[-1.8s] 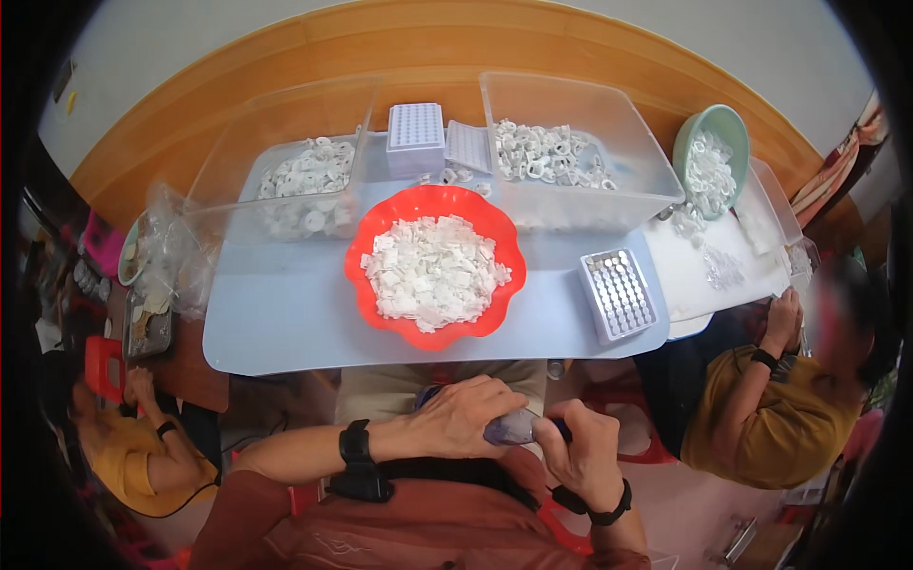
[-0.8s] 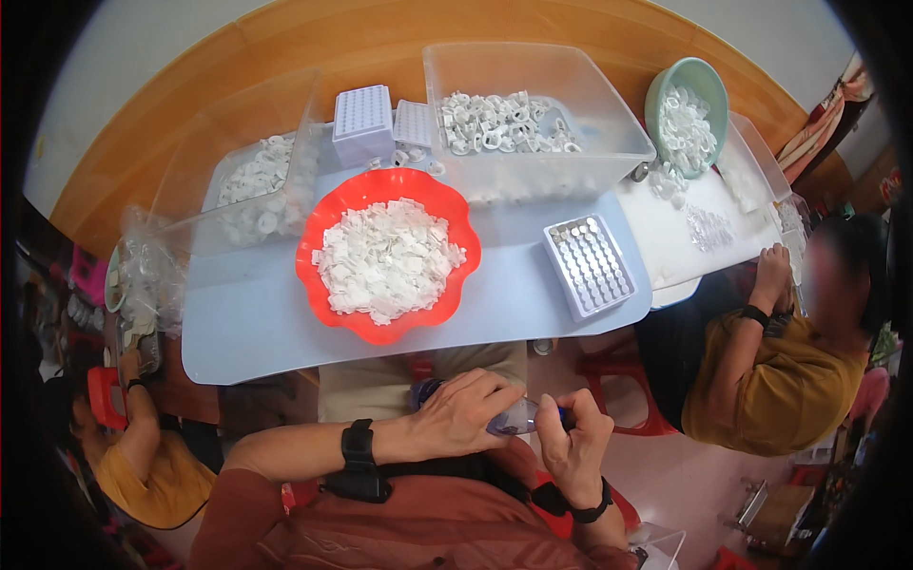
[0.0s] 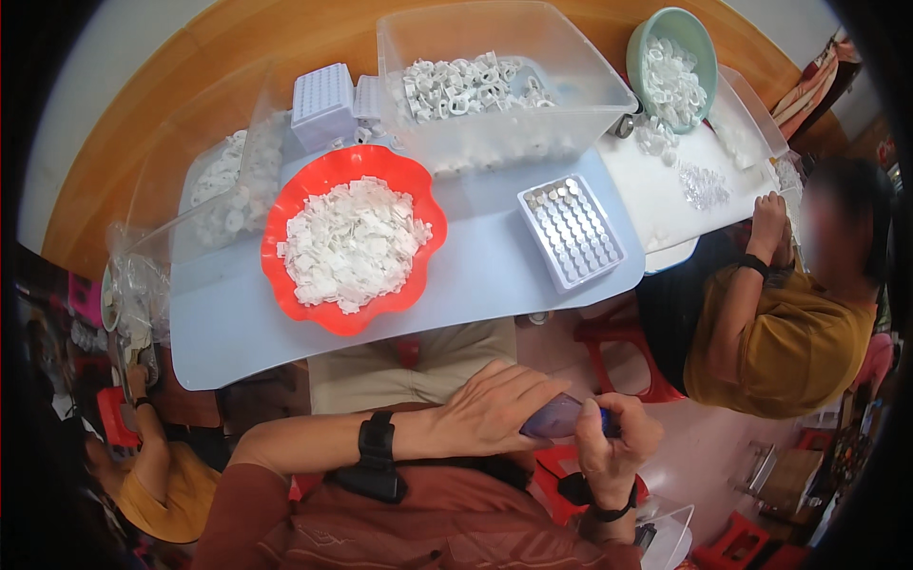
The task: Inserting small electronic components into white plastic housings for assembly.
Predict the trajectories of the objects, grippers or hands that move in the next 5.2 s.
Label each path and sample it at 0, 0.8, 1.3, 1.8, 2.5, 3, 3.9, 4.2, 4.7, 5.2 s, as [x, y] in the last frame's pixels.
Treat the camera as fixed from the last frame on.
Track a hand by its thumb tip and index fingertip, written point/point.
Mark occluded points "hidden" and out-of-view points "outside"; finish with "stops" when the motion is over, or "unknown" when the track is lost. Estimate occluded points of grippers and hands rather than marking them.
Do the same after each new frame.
purple plastic bottle with blue cap: [559, 418] [556, 347] hidden hidden hidden hidden [532, 372] [532, 372] [532, 372] hidden
left hand: [543, 441]/[559, 384] [402, 371]/[394, 349] [374, 368]/[364, 353] [362, 380]/[360, 372] [387, 355]/[375, 336] [383, 362]/[378, 348] [347, 373]/[342, 355] [338, 384]/[332, 364] [281, 340]/[286, 328] [278, 283]/[294, 279]
right hand: [582, 405]/[593, 405] [567, 344]/[578, 347] [540, 343]/[546, 342] [543, 348]/[548, 346] [549, 350]/[552, 351] [544, 330]/[547, 341] [549, 349]/[548, 356] [552, 350]/[551, 356] [545, 355]/[544, 359] [368, 453]/[343, 434]

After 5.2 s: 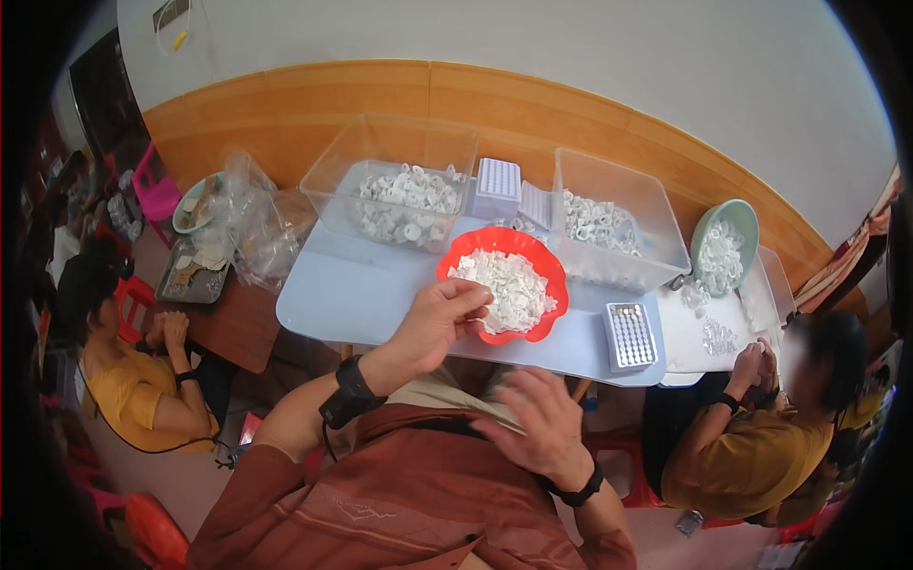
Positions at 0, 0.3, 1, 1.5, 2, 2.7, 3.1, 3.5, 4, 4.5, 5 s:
left hand: [480, 290]/[484, 293] [530, 334]/[530, 334] [533, 409]/[529, 399] [505, 422]/[511, 401] [521, 409]/[540, 395] [582, 444]/[585, 425] [583, 453]/[587, 436] [518, 413]/[524, 394] [459, 322]/[452, 295] [465, 308]/[452, 279] [459, 315]/[454, 286]
right hand: [486, 419]/[497, 391] [405, 424]/[381, 386] [394, 431]/[389, 398] [395, 434]/[388, 404] [469, 341]/[475, 312] [575, 298]/[578, 283] [573, 311]/[577, 295] [573, 339]/[583, 332] [572, 330]/[578, 325] [566, 335]/[569, 331] [568, 343]/[567, 341]

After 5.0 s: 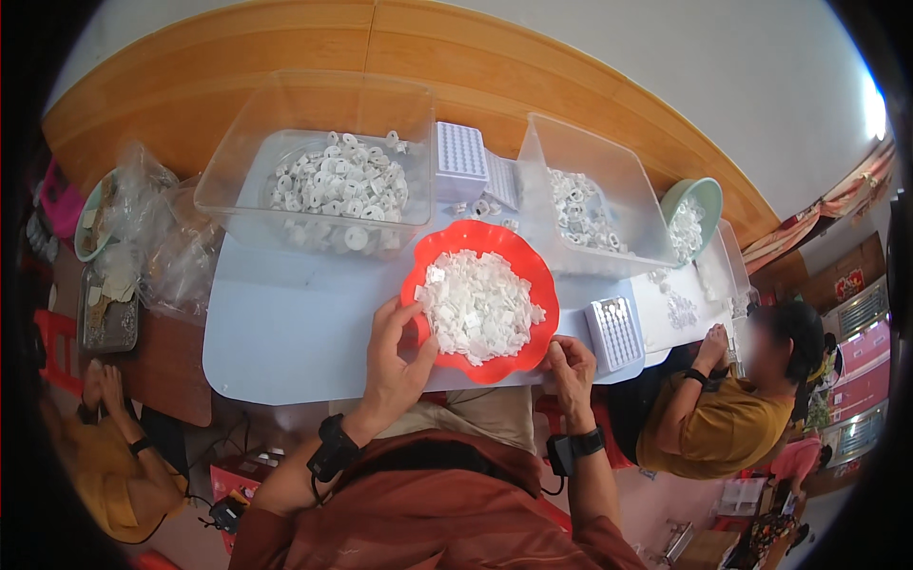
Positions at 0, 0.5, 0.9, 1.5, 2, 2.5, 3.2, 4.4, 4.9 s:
left hand: [432, 341]/[421, 305] [431, 344]/[421, 307] [432, 348]/[419, 310] [428, 345]/[415, 311] [427, 345]/[416, 309] [422, 339]/[413, 307] [420, 327]/[410, 296] [425, 365]/[412, 332] [425, 367]/[411, 334]
right hand: [550, 345]/[546, 339] [586, 309]/[597, 292] [592, 260]/[605, 244] [590, 259]/[604, 244] [586, 265]/[606, 237] [582, 266]/[603, 232] [580, 269]/[601, 228] [536, 214]/[524, 168] [527, 216]/[520, 184]

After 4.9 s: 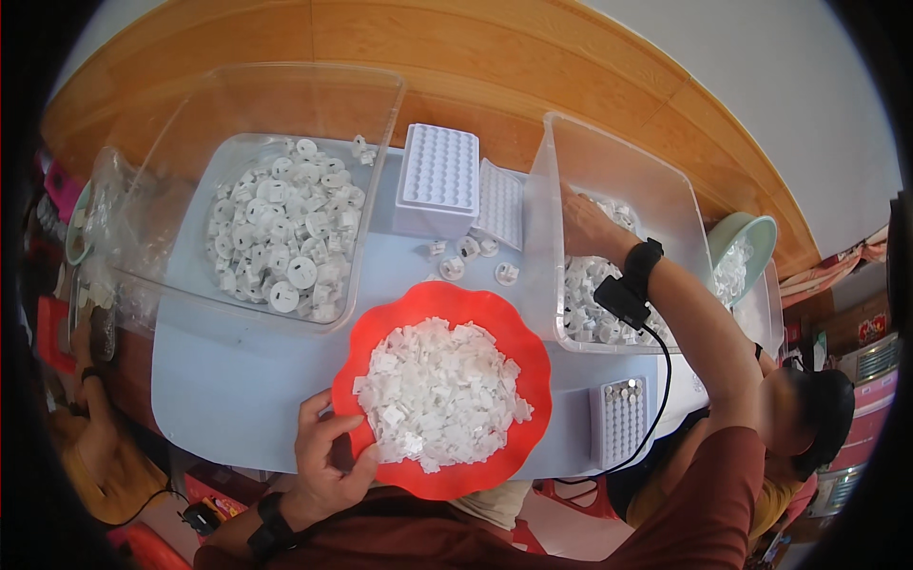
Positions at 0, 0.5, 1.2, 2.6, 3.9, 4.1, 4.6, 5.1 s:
handful of white plastic housings: hidden hidden [599, 197] [420, 344] [439, 350] stops
left hand: [374, 450]/[355, 417] [371, 447]/[356, 414] [366, 438]/[355, 407] [381, 430]/[366, 398] [378, 436]/[366, 407] stops
right hand: [538, 247]/[533, 203] [537, 244]/[529, 200] [597, 225]/[591, 192] [427, 375]/[424, 314] [514, 371]/[513, 299] [525, 358]/[489, 323] [594, 282]/[589, 261] [564, 308]/[549, 251]

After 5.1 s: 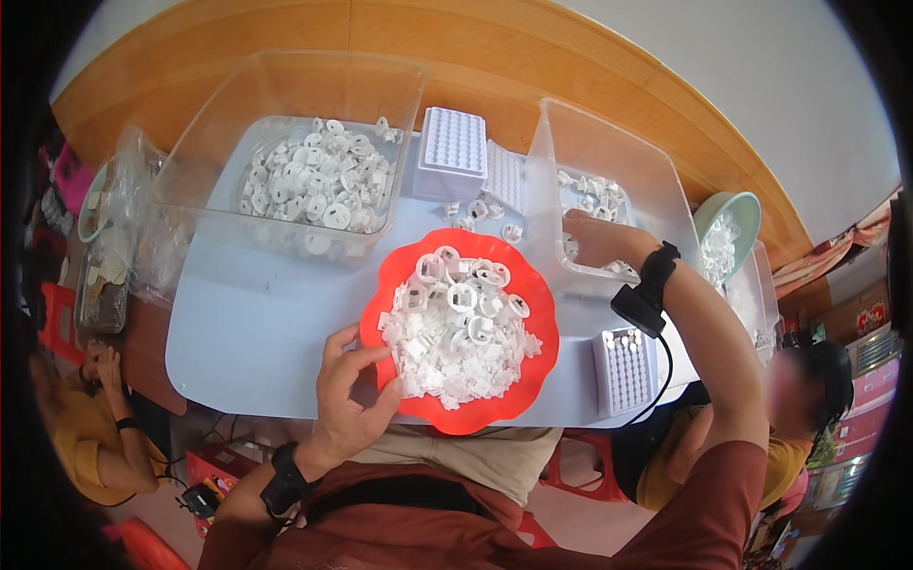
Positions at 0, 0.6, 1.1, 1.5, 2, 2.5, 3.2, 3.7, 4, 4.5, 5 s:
handful of white plastic housings: hidden hidden [596, 209] [553, 241] [471, 270] stops
round white plastic housing: hidden hidden hidden hidden hidden hidden hidden [508, 332] [521, 347] [500, 401] [471, 437]
small flat white plastic insert: hidden hidden hidden hidden hidden hidden hidden hidden hidden [429, 397] [456, 427]
right hand: [564, 272]/[549, 224] [572, 260]/[560, 240] [596, 235]/[588, 208] [552, 269]/[531, 233] [478, 295]/[457, 258] [488, 297]/[477, 254] [512, 310]/[511, 285] [492, 343]/[494, 322] [501, 359]/[509, 338] [481, 413]/[483, 391] [473, 443]/[462, 416]

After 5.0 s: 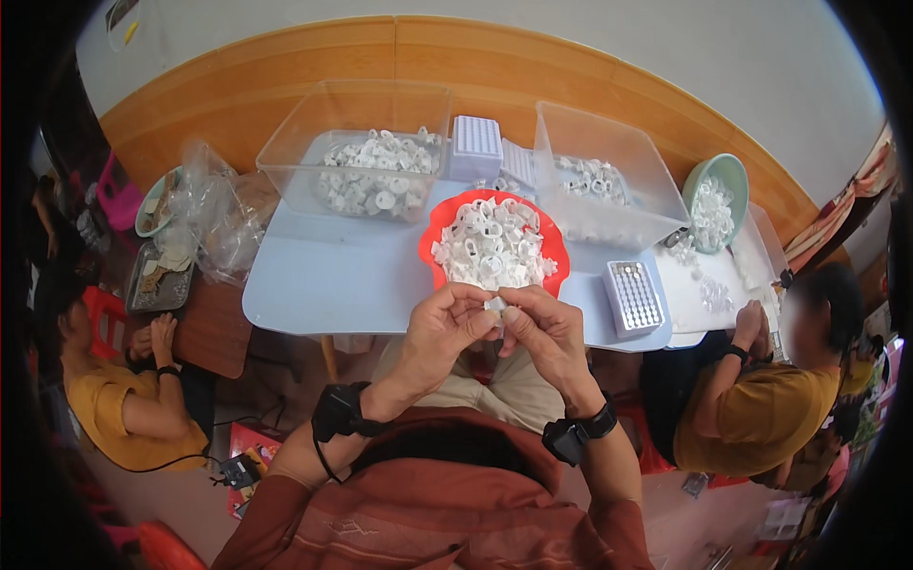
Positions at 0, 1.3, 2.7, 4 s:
round white plastic housing: [504, 312] [527, 335] [548, 363] [535, 355]
left hand: [487, 315]/[491, 296] [514, 326]/[524, 321] [543, 350]/[551, 349] [527, 342]/[539, 345]
right hand: [506, 316]/[496, 294] [539, 337]/[537, 325] [558, 353]/[557, 343] [546, 351]/[544, 344]

